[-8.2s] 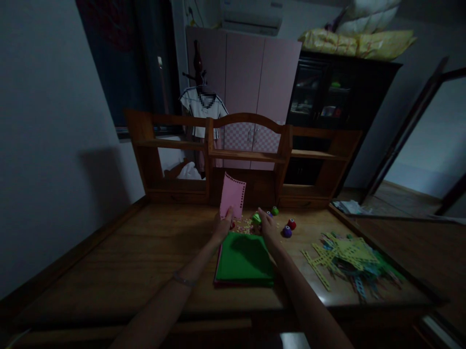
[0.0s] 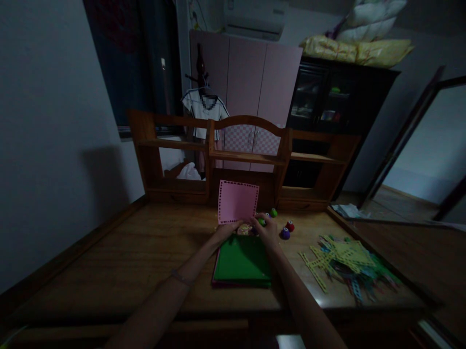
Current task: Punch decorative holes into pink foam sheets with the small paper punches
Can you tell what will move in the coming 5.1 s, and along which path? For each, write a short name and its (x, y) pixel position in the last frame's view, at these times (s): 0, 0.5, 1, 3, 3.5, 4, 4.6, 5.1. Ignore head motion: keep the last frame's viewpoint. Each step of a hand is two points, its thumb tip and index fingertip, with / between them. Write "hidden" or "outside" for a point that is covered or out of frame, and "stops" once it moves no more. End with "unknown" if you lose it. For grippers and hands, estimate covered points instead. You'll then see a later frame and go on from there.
pink sheet with punched border: (238, 203) (248, 196) (246, 197) (234, 197) (230, 198) (237, 198) (218, 195) (231, 197)
small red paper punch: (290, 227) (290, 227) (290, 227) (290, 227) (290, 227) (290, 227) (292, 226) (262, 209)
left hand: (244, 219)/(242, 219) (229, 207)/(229, 210) (226, 206)/(227, 207) (242, 216)/(238, 220) (234, 209)/(240, 226) (242, 215)/(242, 220) (224, 205)/(230, 217) (237, 211)/(233, 223)
right hand: (255, 217)/(254, 219) (261, 215)/(260, 217) (261, 214)/(260, 215) (271, 220)/(270, 220) (279, 215)/(276, 217) (308, 207)/(305, 210) (290, 228)/(290, 224) (258, 209)/(259, 203)

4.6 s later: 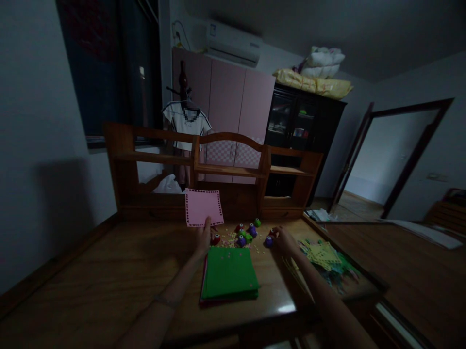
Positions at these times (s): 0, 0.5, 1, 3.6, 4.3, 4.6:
pink sheet with punched border: (203, 208) (216, 210) (210, 214) (224, 215) (225, 215) (229, 213)
small red paper punch: (275, 234) (247, 220) (244, 228) (240, 231) stops
left hand: (210, 219)/(216, 231) (223, 224)/(219, 237) (222, 225)/(220, 242) (230, 230)/(229, 239) (231, 231)/(230, 246) (233, 230)/(234, 236)
right hand: (273, 236)/(273, 232) (244, 220)/(244, 214) (247, 220)/(244, 221) (234, 232)/(233, 233) (235, 231)/(234, 236) (238, 228)/(236, 237)

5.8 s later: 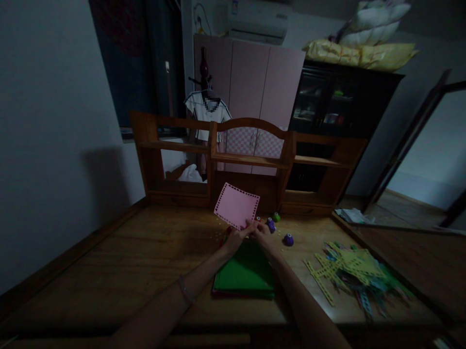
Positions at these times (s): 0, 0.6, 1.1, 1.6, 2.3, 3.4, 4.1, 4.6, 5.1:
left hand: (256, 226)/(257, 222) (247, 217)/(253, 223) (241, 213)/(247, 215) (240, 213)/(248, 221) (243, 213)/(249, 219) (241, 214)/(252, 226) stops
right hand: (249, 222)/(248, 231) (254, 218)/(251, 230) (266, 213)/(256, 227) (254, 217)/(249, 230) (253, 218)/(249, 231) (250, 220)/(247, 229) (251, 219)/(247, 229) (246, 225)/(243, 226) (246, 225)/(244, 227)

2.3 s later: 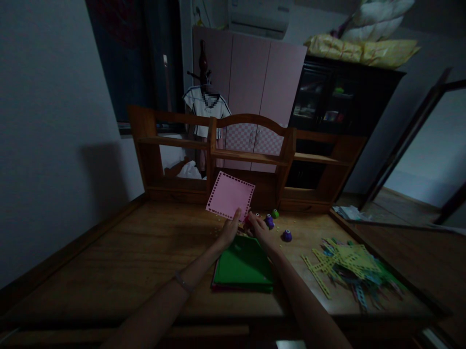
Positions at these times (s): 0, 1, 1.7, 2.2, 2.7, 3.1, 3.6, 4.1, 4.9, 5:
left hand: (242, 209)/(248, 215) (241, 210)/(251, 222) stops
right hand: (252, 214)/(248, 227) (249, 216)/(246, 225) (250, 215)/(246, 225) (245, 221)/(242, 222) (245, 221)/(243, 223) (245, 221)/(242, 223) (245, 221)/(242, 224) (248, 220)/(244, 222) (249, 218)/(246, 224) (250, 217)/(246, 225)

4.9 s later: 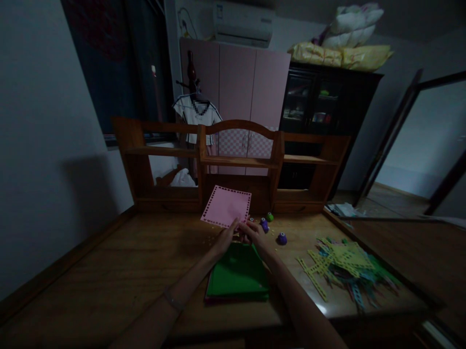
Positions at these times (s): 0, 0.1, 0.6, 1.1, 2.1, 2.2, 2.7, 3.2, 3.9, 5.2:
pink sheet with punched border: (226, 207) (226, 208) (234, 225) (233, 225) (232, 223) (231, 224) (230, 223) (230, 222) (233, 224) (232, 227)
small red paper punch: (245, 226) (245, 227) (247, 231) hidden hidden hidden hidden hidden hidden (254, 226)
left hand: (238, 219)/(248, 232) (238, 219)/(247, 233) (247, 227)/(250, 236) (247, 227)/(249, 235) (238, 219)/(246, 222) (239, 219)/(245, 221) (234, 218)/(240, 219) (234, 217)/(242, 217) (235, 217)/(243, 223) (242, 224)/(243, 222)

